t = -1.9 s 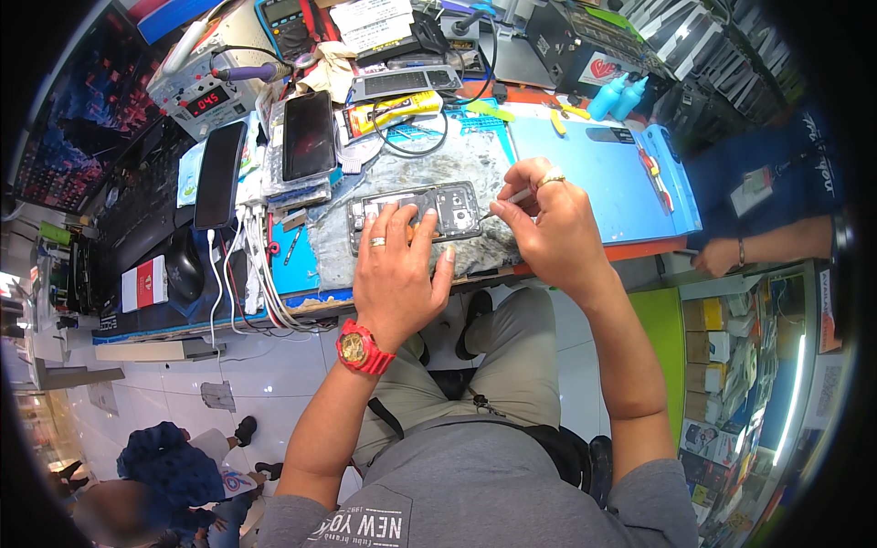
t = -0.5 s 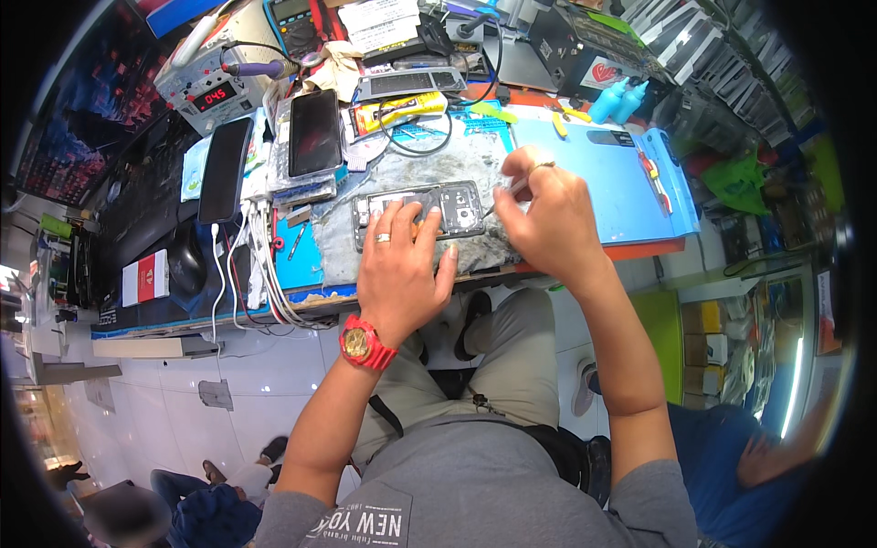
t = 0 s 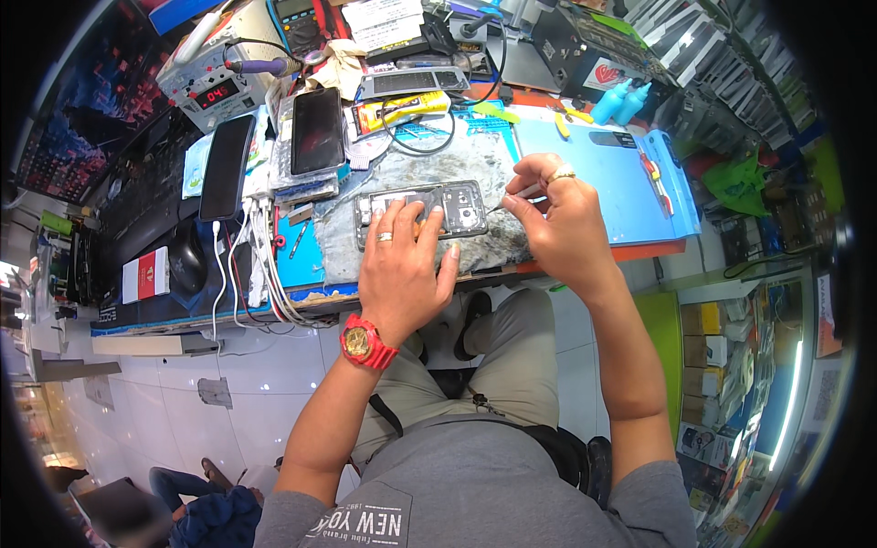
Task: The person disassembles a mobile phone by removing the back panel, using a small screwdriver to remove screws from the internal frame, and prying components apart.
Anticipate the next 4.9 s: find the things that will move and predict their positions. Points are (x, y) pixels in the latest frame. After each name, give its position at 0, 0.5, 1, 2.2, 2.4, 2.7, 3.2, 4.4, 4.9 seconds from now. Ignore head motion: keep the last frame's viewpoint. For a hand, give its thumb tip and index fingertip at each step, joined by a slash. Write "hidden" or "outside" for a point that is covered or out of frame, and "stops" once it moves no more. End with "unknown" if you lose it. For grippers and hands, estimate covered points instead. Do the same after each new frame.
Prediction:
small silver screwdriver: (522, 193) (523, 206) (518, 198) (515, 204) (514, 204) (515, 198) (513, 209) (495, 204) (499, 198)
right hand: (508, 199)/(515, 173) (504, 214)/(514, 188) (496, 202)/(507, 193) (497, 204)/(507, 185) (494, 211)/(507, 190) (497, 212)/(506, 191) (496, 220)/(500, 191) (478, 213)/(491, 185) (483, 206)/(494, 187)

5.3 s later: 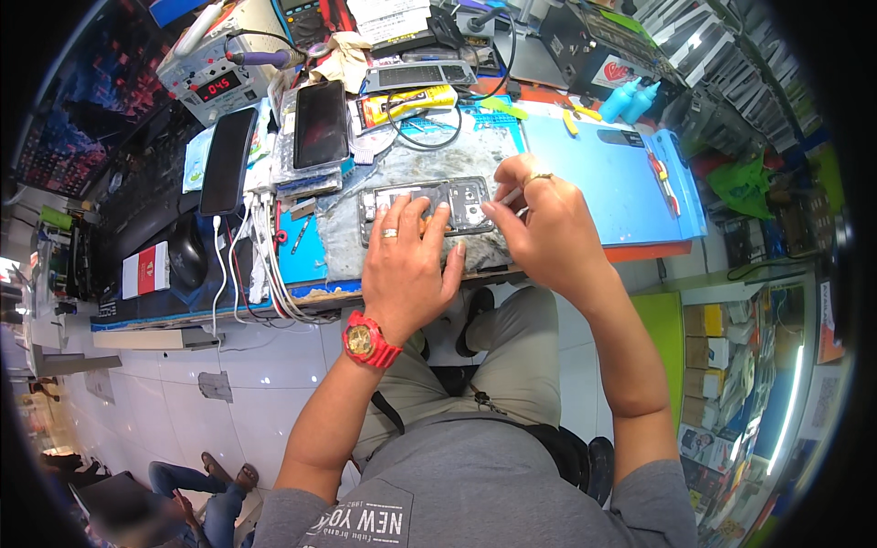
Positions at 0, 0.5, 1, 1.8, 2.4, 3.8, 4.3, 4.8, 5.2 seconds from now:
small silver screwdriver: (511, 197) (515, 177) (496, 169) (518, 178) (519, 178) (512, 173) (520, 155) (517, 173) (519, 171)
right hand: (498, 205)/(500, 180) (493, 190)/(502, 161) (478, 178)/(487, 153) (504, 182)/(514, 157) (501, 182)/(510, 160) (492, 176)/(504, 154) (509, 163)/(517, 135) (504, 182)/(510, 154) (504, 179)/(510, 152)

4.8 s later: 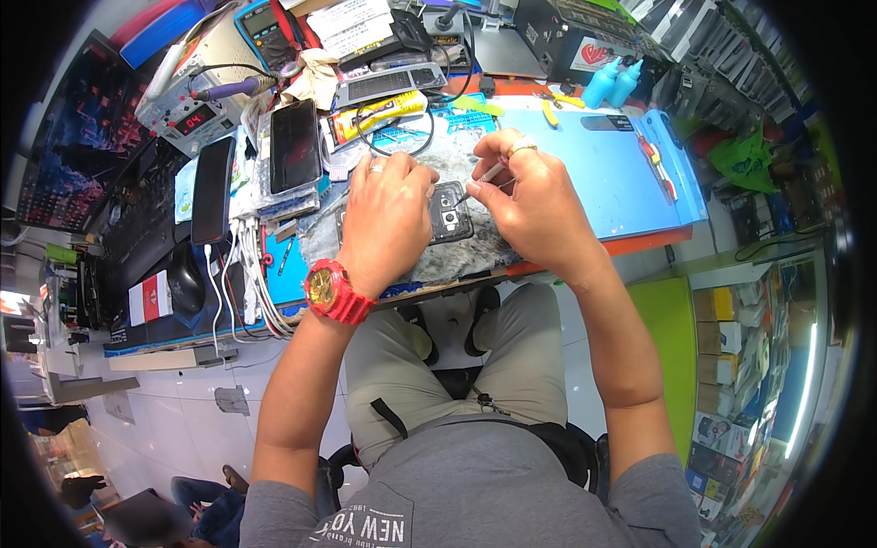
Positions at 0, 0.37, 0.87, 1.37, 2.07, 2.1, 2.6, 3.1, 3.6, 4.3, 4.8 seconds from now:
left hand: (426, 190)/(429, 182) (428, 190)/(432, 181) (430, 193)/(434, 184) (429, 193)/(434, 186) (427, 195)/(433, 184) (428, 195)/(433, 184) (428, 194)/(433, 183) (438, 204)/(435, 199) stops
right hand: (476, 187)/(479, 157) (476, 183)/(480, 155) (476, 186)/(480, 158) (478, 186)/(482, 157) (472, 189)/(477, 160) (468, 192)/(473, 162) (467, 190)/(474, 156) (474, 186)/(482, 150) (472, 187)/(481, 152) (473, 195)/(486, 170) (478, 194)/(494, 167)

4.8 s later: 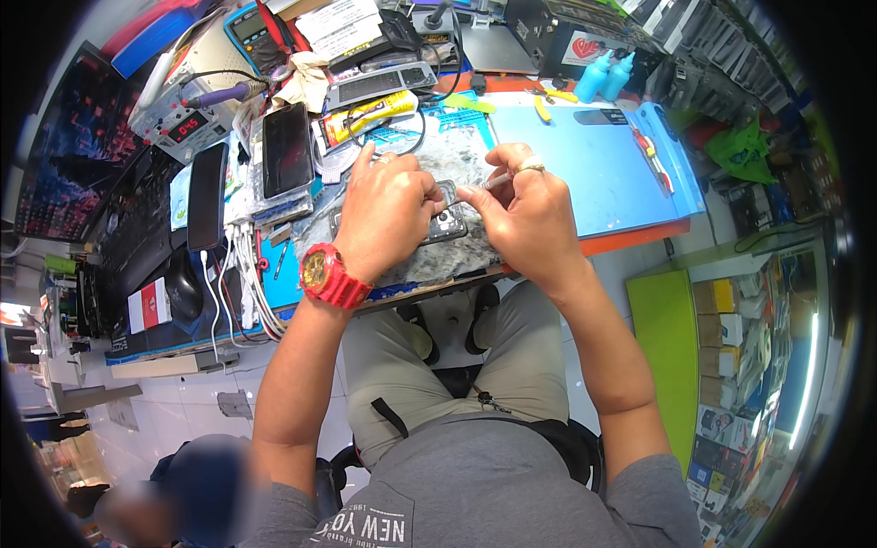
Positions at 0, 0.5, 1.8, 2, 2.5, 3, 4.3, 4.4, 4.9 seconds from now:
small silver screwdriver: (493, 182) (496, 176) (512, 184) (491, 187) (482, 187) (496, 186) (560, 178) (565, 180) (562, 188)
left hand: (435, 202)/(431, 204) (432, 203)/(433, 202) (413, 198)/(422, 192) (411, 202)/(415, 198) (412, 208)/(420, 205) (425, 208)/(423, 207) (403, 188)/(400, 157) (402, 232)/(396, 189) (396, 244)/(380, 182)
right hand: (471, 192)/(486, 165) (479, 182)/(496, 153) (495, 188)/(512, 159) (477, 192)/(489, 163) (466, 190)/(479, 162) (480, 191)/(492, 162) (558, 178)/(568, 168) (563, 180)/(571, 179) (563, 190)/(570, 190)

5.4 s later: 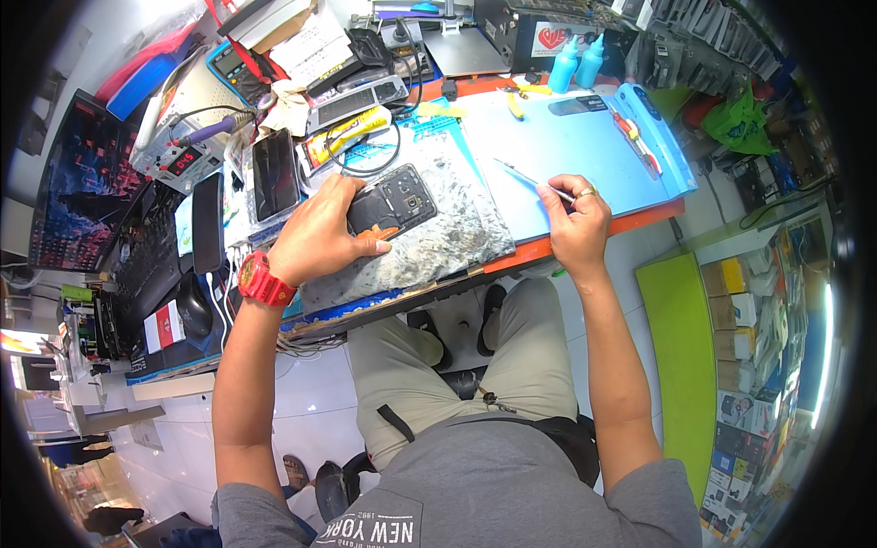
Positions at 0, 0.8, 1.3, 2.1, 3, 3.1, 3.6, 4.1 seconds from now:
opened phone with exposed internal frame: (373, 214) (365, 209) (357, 166) (374, 165) (383, 169) (382, 169) (376, 160) (336, 175)
small silver screwdriver: (541, 184) (541, 183) (540, 185) (540, 184) (540, 184) (540, 185) (545, 177) (448, 178)
left hand: (382, 248)/(359, 188) (368, 208)/(359, 193) (363, 164)/(351, 142) (376, 174)/(379, 159) (370, 179)/(388, 164) (371, 178)/(389, 162) (368, 173)/(379, 157) (336, 182)/(327, 170)
right hand: (542, 187)/(551, 186) (542, 187)/(550, 186) (539, 188)/(548, 188) (541, 188)/(550, 188) (541, 188)/(550, 188) (541, 189)/(550, 189) (550, 183)/(555, 182) (440, 205)/(463, 177)

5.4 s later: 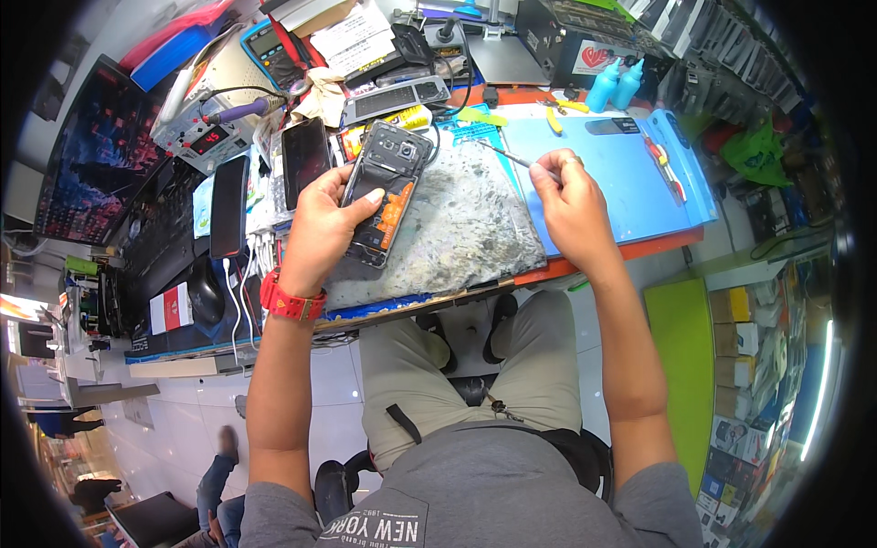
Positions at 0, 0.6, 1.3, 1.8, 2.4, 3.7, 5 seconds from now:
opened phone with exposed internal frame: (381, 193) (418, 234) stops
small silver screwdriver: (526, 164) (539, 183) (477, 187) (477, 183) (453, 187) (445, 191) (456, 166)
left hand: (382, 193)/(380, 174) (417, 238)/(414, 195) (427, 233)/(417, 196) (430, 229)/(418, 197) stops
right hand: (528, 173)/(540, 171) (542, 178)/(552, 160) (472, 187)/(476, 167) (471, 181)/(472, 162) (442, 180)/(449, 156) (439, 185)/(444, 158) (447, 172)/(449, 142)

